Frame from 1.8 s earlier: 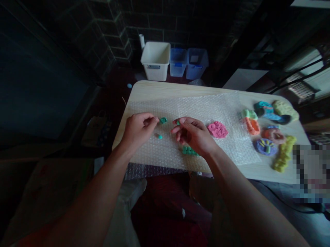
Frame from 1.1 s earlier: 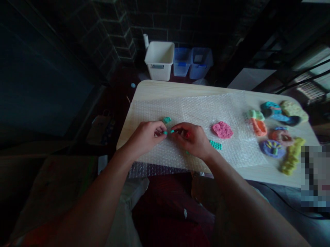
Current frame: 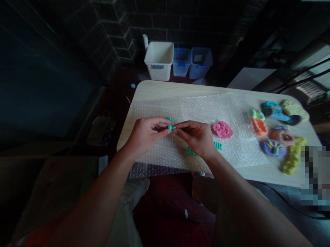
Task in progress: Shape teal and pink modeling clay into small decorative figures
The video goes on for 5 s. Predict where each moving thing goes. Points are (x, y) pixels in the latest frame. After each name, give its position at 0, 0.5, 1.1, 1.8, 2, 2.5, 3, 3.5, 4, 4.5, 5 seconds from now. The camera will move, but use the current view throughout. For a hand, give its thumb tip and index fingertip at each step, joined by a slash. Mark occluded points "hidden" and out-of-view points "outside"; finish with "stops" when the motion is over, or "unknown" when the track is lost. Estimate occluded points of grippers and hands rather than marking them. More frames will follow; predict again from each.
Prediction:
teal clay lump: (168, 119) (168, 119) (168, 119) (168, 119) (168, 119) (168, 119) (168, 119) (170, 117) (178, 124) (177, 127) (176, 127)
small teal clay ball: (170, 128) (171, 126) (171, 127) (171, 127) (171, 127) (169, 131) (168, 134) stops
small teal clay ball: (174, 128) (174, 126) (174, 127) (175, 127) (175, 127) (171, 131) (170, 134) stops
left hand: (171, 130)/(172, 125) (172, 129)/(174, 125) (172, 129)/(174, 125) (172, 130)/(174, 125) (172, 131)/(174, 126) (169, 133)/(169, 131) (164, 132)/(165, 129) (169, 121)/(169, 117) (176, 126)/(178, 125) (179, 130)/(180, 127) (178, 128)/(178, 130)
right hand: (172, 131)/(172, 128) (173, 130)/(172, 126) (174, 130)/(172, 126) (174, 131)/(172, 127) (173, 130)/(172, 127) (182, 120)/(181, 118) (185, 120)/(183, 118) (188, 121)/(184, 118) (178, 129)/(173, 121) (178, 132)/(176, 129) (176, 132)/(176, 127)

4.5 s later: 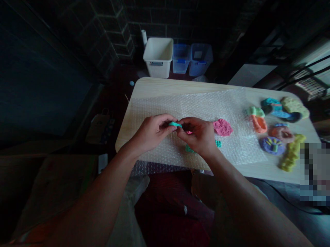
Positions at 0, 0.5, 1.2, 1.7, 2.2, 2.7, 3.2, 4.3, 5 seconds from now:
teal clay lump: (175, 124) (175, 124) (159, 117) (155, 113) (163, 117) stops
left hand: (178, 127)/(179, 125) (177, 126)/(177, 128) (166, 120)/(166, 121) (159, 114)/(159, 113) (165, 120)/(168, 117) (158, 113)/(160, 109) (152, 114)/(155, 112) (154, 112)/(155, 109) (163, 111)/(164, 109)
right hand: (177, 130)/(175, 126) (174, 129)/(175, 125) (187, 122)/(189, 122) (194, 114)/(198, 114) (199, 107)/(196, 118) (201, 111)/(199, 109) (226, 103)/(224, 108) (214, 104)/(212, 109) (206, 111)/(205, 106)

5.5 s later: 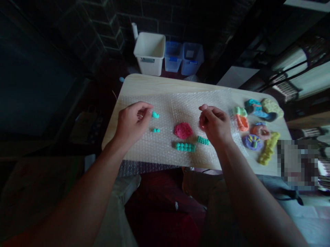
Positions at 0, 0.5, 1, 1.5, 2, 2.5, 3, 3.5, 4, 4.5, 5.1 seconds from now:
teal clay lump: (155, 115) (155, 115) (155, 115) (155, 115) (155, 115) (155, 115) (155, 115) (168, 119) (170, 122) (148, 109) (167, 123)
small teal clay piece: hidden hidden (200, 113) (195, 114) (191, 115) (187, 116) (192, 122) (182, 119) (180, 124) stops
left hand: (152, 111)/(154, 109) (152, 111)/(154, 111) (153, 111)/(155, 112) (152, 110)/(154, 112) (151, 112)/(153, 111) (151, 111)/(153, 111) (155, 118)/(158, 113) (170, 120)/(170, 115) (174, 129)/(175, 121) (154, 115)/(151, 109) (172, 128)/(171, 121)
right hand: (203, 103)/(201, 111) (198, 107)/(200, 112) (193, 114)/(199, 114) (190, 111)/(187, 111) (191, 110)/(189, 116) (187, 116)/(183, 114) (193, 117)/(184, 125) (176, 123)/(176, 116) (172, 127)/(174, 126) (192, 112)/(196, 114) (170, 125)/(172, 127)

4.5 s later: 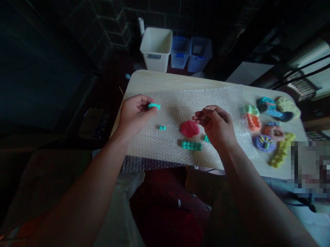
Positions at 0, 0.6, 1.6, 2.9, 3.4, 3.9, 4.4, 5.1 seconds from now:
teal clay lump: (154, 106) (174, 120) (164, 111) (172, 117) (160, 108) (154, 105) (157, 108) (159, 113)
left hand: (161, 112)/(157, 105) (179, 126)/(178, 118) (169, 114)/(165, 108) (177, 123)/(175, 115) (166, 111)/(162, 106) (158, 107)/(155, 102) (161, 110)/(159, 106) (160, 114)/(162, 110)
right hand: (201, 109)/(204, 112) (178, 122)/(178, 124) (186, 118)/(184, 114) (177, 122)/(178, 119) (188, 117)/(191, 118) (190, 115)/(191, 118) (187, 112)/(184, 124) (183, 119)/(185, 123)

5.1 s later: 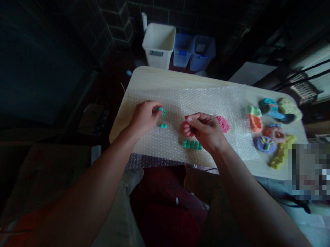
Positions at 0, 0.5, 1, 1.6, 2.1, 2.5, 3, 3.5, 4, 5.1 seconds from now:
small teal clay ball: (166, 126) (166, 126) (166, 126) (166, 127) (165, 121) (170, 121) (167, 119) (166, 118) stops
small teal clay piece: hidden hidden (179, 125) (189, 122) hidden hidden hidden (188, 125) (182, 121) (188, 127)
left hand: (162, 112)/(164, 108) (157, 104)/(159, 104) (157, 104)/(159, 103) (161, 128)/(161, 122) (164, 124)/(166, 122) (168, 125)/(171, 122) (167, 120)/(169, 122) (168, 119)/(168, 122) stops
right hand: (187, 117)/(187, 121) (186, 117)/(185, 125) (178, 128)/(173, 121) (184, 125)/(189, 122) (192, 114)/(191, 113) (187, 117)/(185, 116) (185, 120)/(182, 118) (180, 128)/(187, 128) (183, 124)/(179, 115) (183, 117)/(188, 129)

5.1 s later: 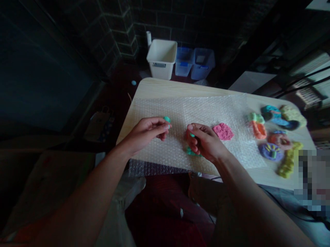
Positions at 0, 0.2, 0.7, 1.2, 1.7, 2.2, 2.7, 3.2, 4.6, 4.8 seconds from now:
small teal clay piece: (192, 135) (187, 130) (186, 131) (184, 132) (188, 134) (186, 132) (186, 132) (185, 131) (184, 127) (182, 128)
left hand: (171, 126)/(170, 130) (171, 127)/(169, 131) (171, 127)/(170, 130) (171, 126)/(170, 130) (171, 126)/(170, 129) (171, 126)/(169, 130) (171, 126)/(169, 129) (172, 129)/(171, 127) (176, 128)/(175, 124) (177, 129)/(175, 126)
right hand: (188, 126)/(192, 137) (187, 126)/(183, 127) (184, 130)/(187, 134) (182, 137)/(182, 128) (185, 126)/(183, 133) (186, 125)/(181, 132) (181, 130)/(182, 136) (180, 136)/(181, 129) (183, 129)/(183, 124) (181, 131)/(181, 127)

